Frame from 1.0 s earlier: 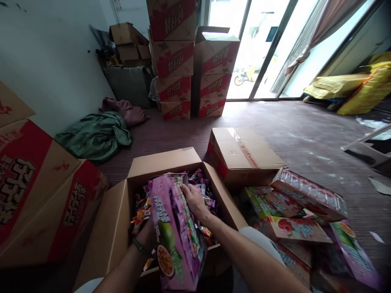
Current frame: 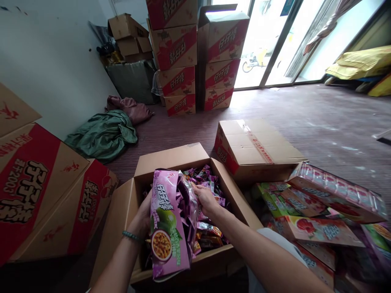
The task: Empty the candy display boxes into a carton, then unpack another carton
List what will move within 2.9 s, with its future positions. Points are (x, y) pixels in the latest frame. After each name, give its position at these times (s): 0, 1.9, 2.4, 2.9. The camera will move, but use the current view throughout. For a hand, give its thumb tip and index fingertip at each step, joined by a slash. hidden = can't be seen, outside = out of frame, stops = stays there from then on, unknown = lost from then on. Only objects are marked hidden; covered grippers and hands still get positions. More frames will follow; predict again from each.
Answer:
purple passion fruit candy display box: (173, 223) (336, 226) hidden hidden
left hand: (162, 183)/(173, 185) (211, 257)/(208, 233) unknown
right hand: (189, 184)/(192, 189) (350, 194)/(347, 191) unknown

